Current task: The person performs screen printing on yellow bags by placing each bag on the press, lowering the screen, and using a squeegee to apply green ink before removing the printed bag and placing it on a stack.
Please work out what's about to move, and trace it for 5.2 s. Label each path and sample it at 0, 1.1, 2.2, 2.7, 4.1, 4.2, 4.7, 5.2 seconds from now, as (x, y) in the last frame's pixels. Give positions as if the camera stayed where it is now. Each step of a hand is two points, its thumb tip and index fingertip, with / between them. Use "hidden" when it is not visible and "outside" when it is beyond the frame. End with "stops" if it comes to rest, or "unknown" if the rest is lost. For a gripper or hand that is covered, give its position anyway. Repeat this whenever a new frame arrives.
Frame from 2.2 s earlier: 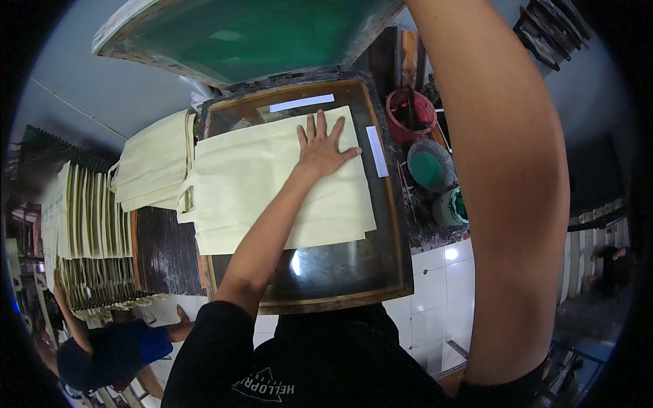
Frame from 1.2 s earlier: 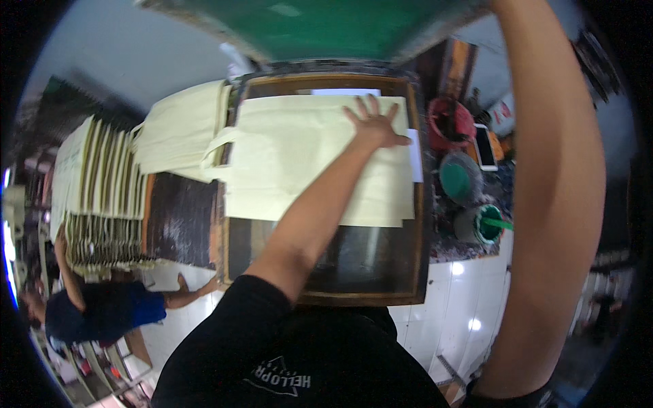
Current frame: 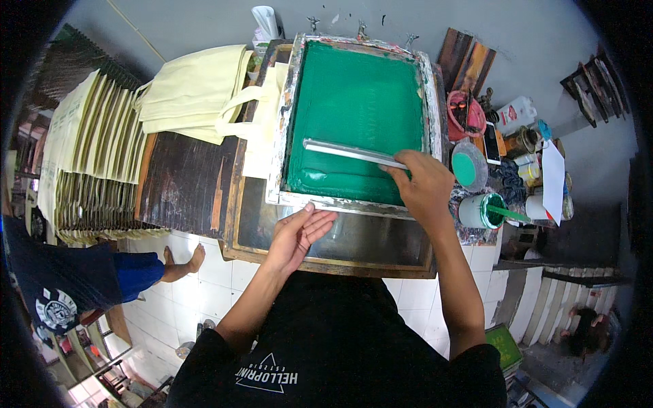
green-inked printing screen frame: (357, 122) (361, 119) (357, 121) (357, 121) (394, 1) outside outside outside
metal squeegee: (362, 155) (353, 156) (359, 70) (352, 127) hidden hidden hidden hidden
yellow tote bag: (263, 128) (263, 128) (263, 128) (263, 128) (352, 111) (351, 109) (235, 121) (197, 151)
yellow tote bag: (416, 173) (416, 173) (416, 173) (416, 173) (416, 173) (416, 173) (416, 173) (362, 126)
left hand: (308, 204)/(324, 210) (313, 208)/(321, 220) (337, 67)/(332, 60) (326, 127)/(318, 122) (281, 132)/(256, 113) (282, 137)/(260, 118) (164, 124)/(144, 116) (417, 127)/(406, 92)
right hand: (388, 167)/(401, 163) (376, 164)/(379, 159) (365, 79)/(392, 76) (362, 139)/(391, 134) outside outside outside outside

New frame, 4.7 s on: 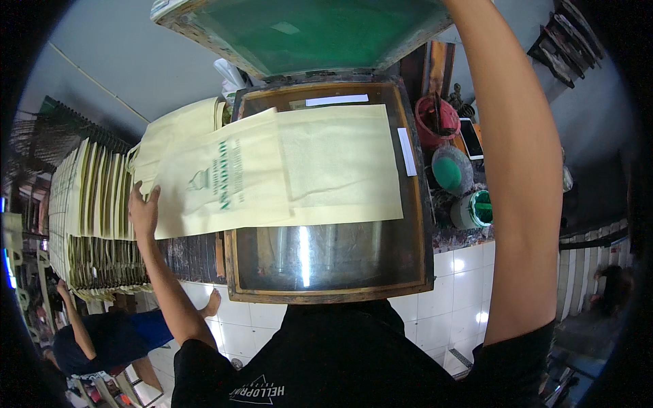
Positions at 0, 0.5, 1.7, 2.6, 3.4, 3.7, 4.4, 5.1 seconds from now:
green-inked printing screen frame: (306, 27) (316, 31) (315, 35) (331, 154) stops
metal squeegee: hidden hidden hidden (342, 214) (335, 191) (321, 108) (319, 92) (323, 174)
yellow tote bag: (219, 175) (189, 212) (189, 212) (189, 212) hidden hidden hidden hidden
yellow tote bag: (326, 166) (321, 166) (321, 164) (246, 174) stops
left hand: (157, 187)/(138, 181) (391, 144)/(374, 112) (398, 142)/(373, 100) (307, 242)/(322, 246) (307, 244)/(321, 252) (310, 246)/(325, 259) (298, 95)/(293, 88) (298, 177)/(291, 171)
right hand: outside outside outside (353, 215)/(355, 207) (355, 195)/(352, 188) (341, 112)/(344, 104) (329, 100)/(351, 90) (337, 182)/(364, 170)

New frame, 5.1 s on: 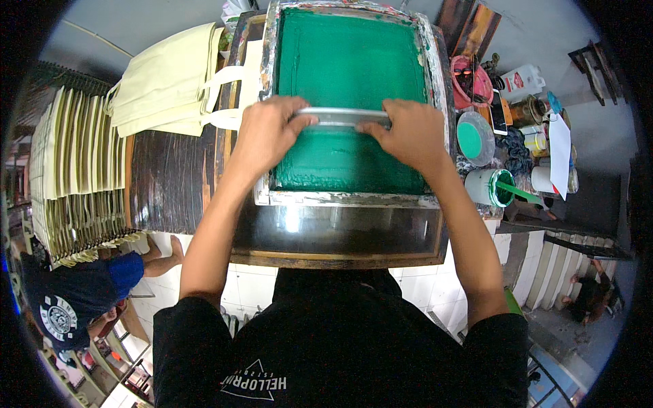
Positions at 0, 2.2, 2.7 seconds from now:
green-inked printing screen frame: (352, 97) outside outside
yellow tote bag: (249, 84) (179, 185) (174, 187)
left hand: (314, 118)/(304, 110) (134, 186)/(113, 182) (216, 97)/(207, 93)

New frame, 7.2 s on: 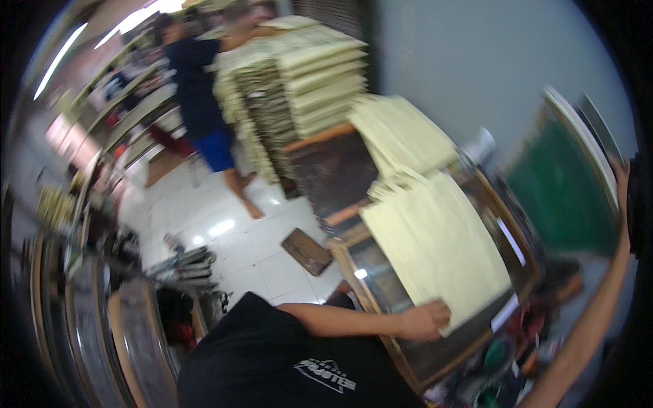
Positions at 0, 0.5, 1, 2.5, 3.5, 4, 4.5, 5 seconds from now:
green-inked printing screen frame: hidden (545, 184) (539, 181) (528, 169) (490, 258) (471, 257) stops
metal squeegee: hidden hidden hidden hidden (505, 251) (457, 273) (454, 266) (503, 215)
yellow tote bag: (439, 250) (426, 253) (436, 253) (445, 255) (432, 201) stops
small stack of yellow tote bags: (437, 255) (415, 255) (407, 297) stops
left hand: (428, 337)/(437, 320) (458, 293)/(472, 265) (479, 298)/(492, 267) (493, 300)/(503, 262) (441, 269)/(439, 278) (409, 296)/(401, 305) (404, 298)/(395, 307) (392, 295)/(390, 306)

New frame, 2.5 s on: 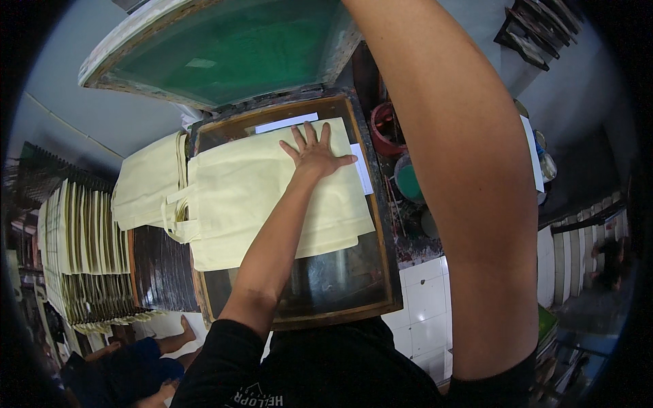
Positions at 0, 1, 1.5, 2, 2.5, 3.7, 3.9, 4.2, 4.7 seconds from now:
green-inked printing screen frame: (230, 51) (281, 171) (278, 182) stops
metal squeegee: hidden (259, 176) (279, 220) (276, 209) (267, 104) (266, 141) (269, 160) (273, 203) (285, 251)
yellow tote bag: (278, 189) (191, 210) stops
left hand: (356, 161)/(323, 125) (250, 256)/(267, 253) (284, 274)/(293, 283) (285, 278)/(292, 289) (273, 293)/(286, 297) (245, 147)/(238, 140) (245, 166)/(238, 157) (247, 210)/(241, 205) (263, 281)/(224, 244)
right hand: outside (282, 192)/(291, 177) (293, 229)/(311, 217) (288, 214)/(300, 203) (281, 109)/(288, 96) (283, 147)/(309, 130) (284, 165)/(311, 147) (292, 210)/(320, 192) (312, 255)/(314, 243)

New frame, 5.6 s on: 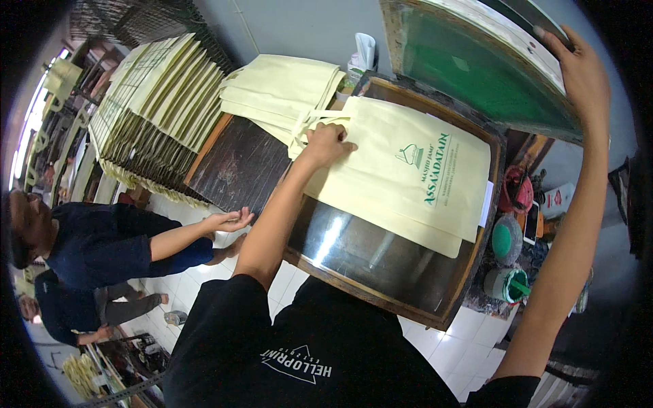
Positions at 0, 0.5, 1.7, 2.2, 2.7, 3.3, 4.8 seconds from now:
green-inked printing screen frame: (485, 61) (486, 65) (466, 54) (444, 110) (427, 167) stops
metal squeegee: (531, 15) hidden hidden (488, 81) (420, 192) (419, 160) (419, 168)
yellow tote bag: (403, 168) (291, 144) hidden hidden hidden hidden hidden
yellow tote bag: (393, 226) (407, 175) (406, 172) (352, 138) stops
left hand: (351, 148)/(334, 140) (414, 162)/(406, 129) (483, 186)/(471, 145) (441, 164)/(445, 155) (376, 243)/(379, 250) (370, 250)/(373, 255) (401, 158)/(398, 149)
right hand: (541, 32)/(555, 23) (534, 13)/(549, 20) (533, 9)/(541, 13) (513, 112)/(520, 111) (427, 208)/(444, 211) (431, 173)/(448, 171) (424, 181)/(449, 180)

